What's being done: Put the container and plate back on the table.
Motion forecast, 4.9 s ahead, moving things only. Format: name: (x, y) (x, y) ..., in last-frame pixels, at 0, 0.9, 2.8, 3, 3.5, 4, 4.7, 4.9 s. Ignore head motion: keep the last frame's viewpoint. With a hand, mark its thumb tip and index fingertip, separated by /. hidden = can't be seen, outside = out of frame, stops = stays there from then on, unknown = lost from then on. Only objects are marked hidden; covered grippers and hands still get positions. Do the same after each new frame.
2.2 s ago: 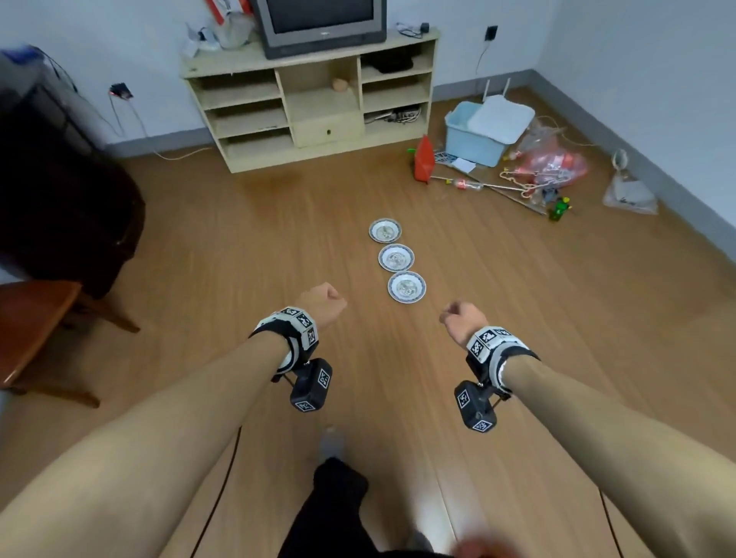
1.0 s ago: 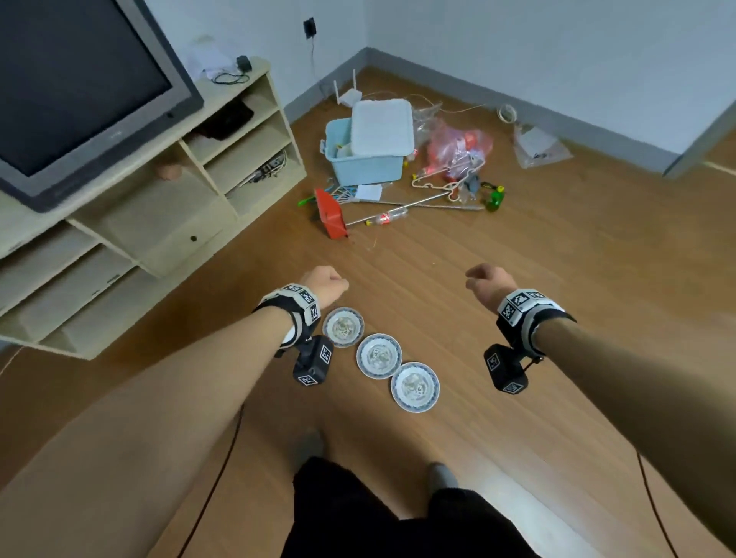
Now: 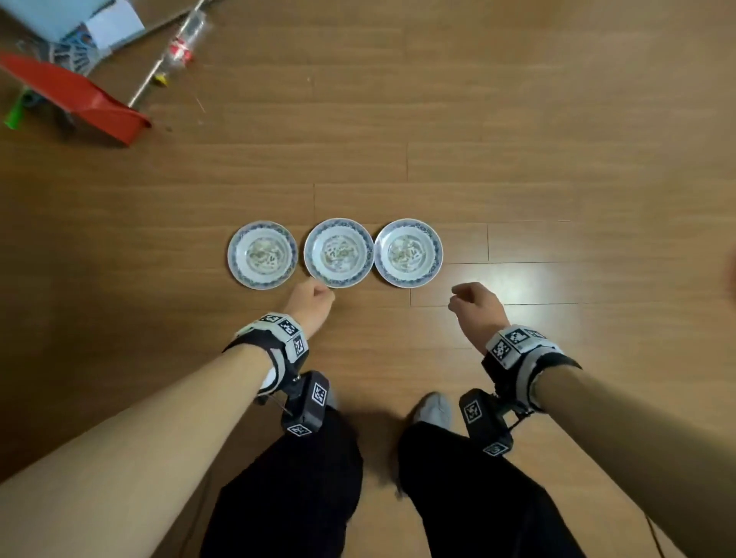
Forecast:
blue-rimmed white plate: (408, 253) (408, 253) (502, 224) (597, 240) outside hidden hidden hidden
blue-rimmed white plate: (339, 252) (339, 252) (400, 192) (474, 178) outside outside hidden outside
left hand: (327, 293)/(331, 296) (337, 252)/(334, 263) (384, 212)/(384, 211) (455, 199)/(441, 199) outside unknown
right hand: (452, 304)/(453, 292) (437, 256)/(449, 247) (503, 251)/(504, 255) (585, 277)/(589, 280) outside unknown

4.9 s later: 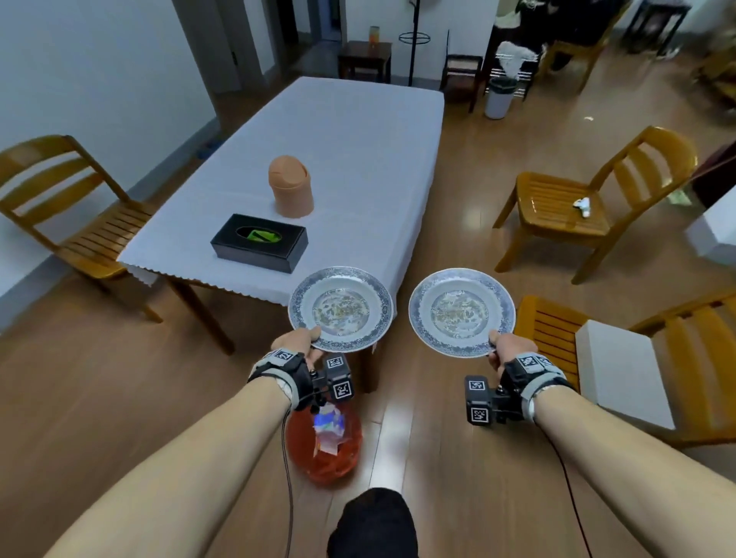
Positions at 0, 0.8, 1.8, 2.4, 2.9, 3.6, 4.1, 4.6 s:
blue-rimmed white plate: (461, 312) (454, 151) (362, 114) (343, 106) (344, 109) (378, 85) hidden hidden
blue-rimmed white plate: (340, 308) (375, 171) (321, 166) (320, 158) (320, 159) (320, 159) hidden hidden
left hand: (313, 331)/(311, 330) (370, 178)/(372, 183) (329, 170)/(332, 169) (334, 153)/(329, 175) (337, 154)/(333, 166) (381, 227)/(380, 232) (494, 368)/(487, 363) outside
right hand: (489, 337)/(491, 344) (471, 172)/(472, 177) (377, 129)/(381, 127) (351, 132)/(356, 134) (357, 143)/(358, 143) (372, 179)/(374, 180) (376, 308)/(383, 302) (388, 499)/(399, 499)

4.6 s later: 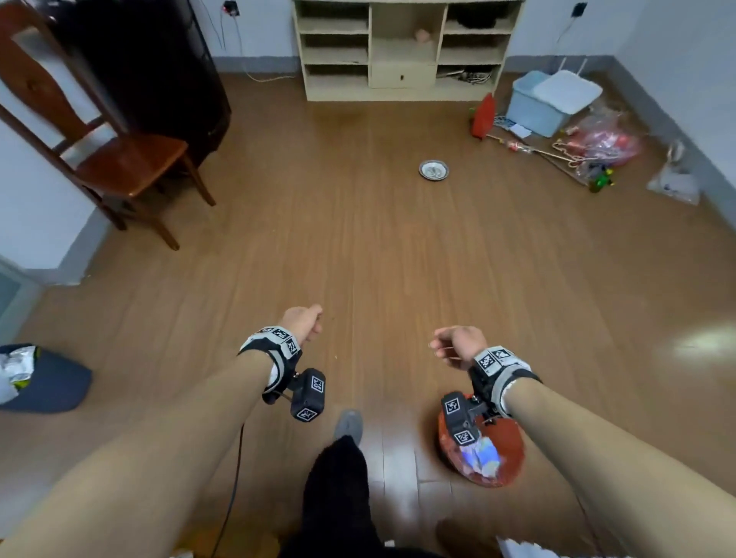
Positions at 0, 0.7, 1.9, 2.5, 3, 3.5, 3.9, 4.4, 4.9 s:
blue-rimmed white plate: (434, 170) (434, 170) (434, 170) (434, 170) (432, 172) (449, 139) (492, 69) (555, 31) (578, 43)
left hand: (318, 311)/(322, 322) (389, 123)/(390, 135) (454, 42)/(456, 46) (434, 137)/(435, 137) (423, 167)/(421, 168) (439, 132)/(440, 132) (484, 57)/(486, 57) (551, 18)/(552, 18) (592, 25)/(589, 29)
right hand: (442, 335)/(434, 337) (467, 166)/(465, 169) (500, 62)/(496, 65) (464, 144)/(461, 143) (447, 171)/(449, 174) (462, 141)/(462, 142) (508, 74)/(507, 77) (571, 38)/(569, 42) (576, 60)/(572, 55)

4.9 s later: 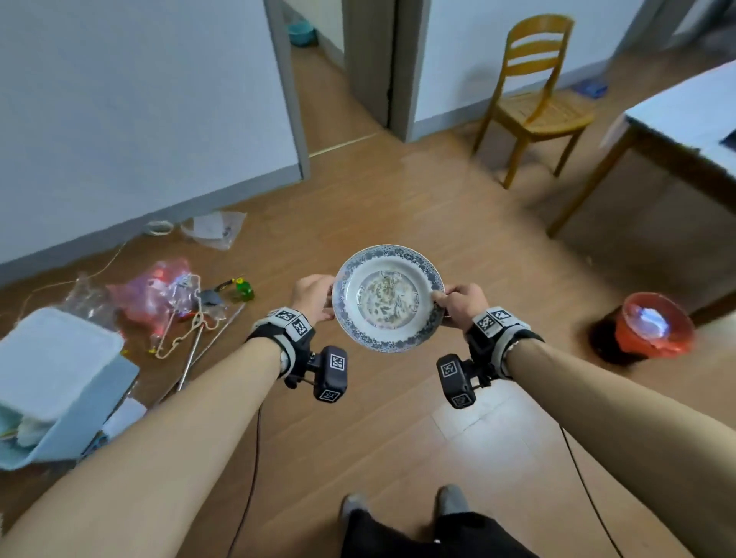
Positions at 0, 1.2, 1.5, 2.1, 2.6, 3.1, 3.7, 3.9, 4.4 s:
blue-rimmed white plate: (388, 298) outside outside outside outside outside outside outside outside
left hand: (336, 282)/(342, 286) outside outside outside outside outside outside outside outside
right hand: (433, 295)/(435, 300) outside outside outside outside outside outside outside outside

